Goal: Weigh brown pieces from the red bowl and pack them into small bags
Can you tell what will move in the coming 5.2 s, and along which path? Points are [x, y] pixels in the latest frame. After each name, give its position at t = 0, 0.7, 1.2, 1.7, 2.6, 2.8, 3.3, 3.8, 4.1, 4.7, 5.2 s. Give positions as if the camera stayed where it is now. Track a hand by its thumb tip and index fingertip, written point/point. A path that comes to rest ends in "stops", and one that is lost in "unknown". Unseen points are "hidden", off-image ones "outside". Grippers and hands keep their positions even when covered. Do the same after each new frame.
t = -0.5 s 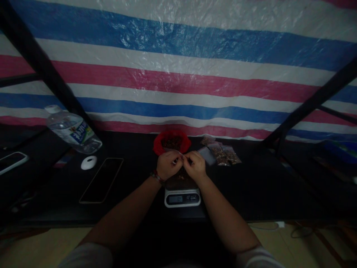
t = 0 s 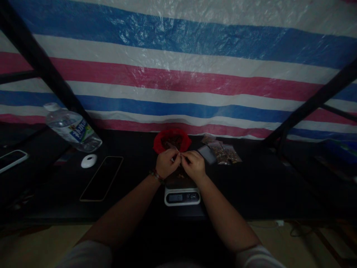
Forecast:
small clear plastic bag: [175, 150] [173, 148] [176, 154] [180, 154] [213, 142] [209, 142] stops
left hand: [179, 155]/[180, 158] [183, 160]/[182, 158] [177, 163]/[177, 142] [176, 161]/[177, 145] [177, 174]/[183, 170] [178, 174]/[183, 172] [177, 168]/[179, 171] [172, 146]/[176, 146] [178, 161]/[182, 162] [175, 168]/[182, 169] [175, 167]/[180, 170]
right hand: [182, 156]/[180, 157] [184, 156]/[179, 152] [181, 161]/[179, 153] [181, 167]/[186, 144] [212, 144]/[217, 135] [207, 144]/[212, 135] [206, 144]/[210, 136] stops

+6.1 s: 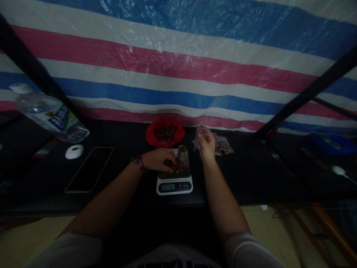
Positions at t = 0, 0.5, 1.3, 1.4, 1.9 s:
bunch of brown pieces: [173, 165] [169, 160] [167, 158] stops
left hand: [174, 172]/[175, 168] [173, 164]/[173, 166] [171, 163]/[173, 164] [170, 162]/[171, 164] [169, 162]/[170, 162]

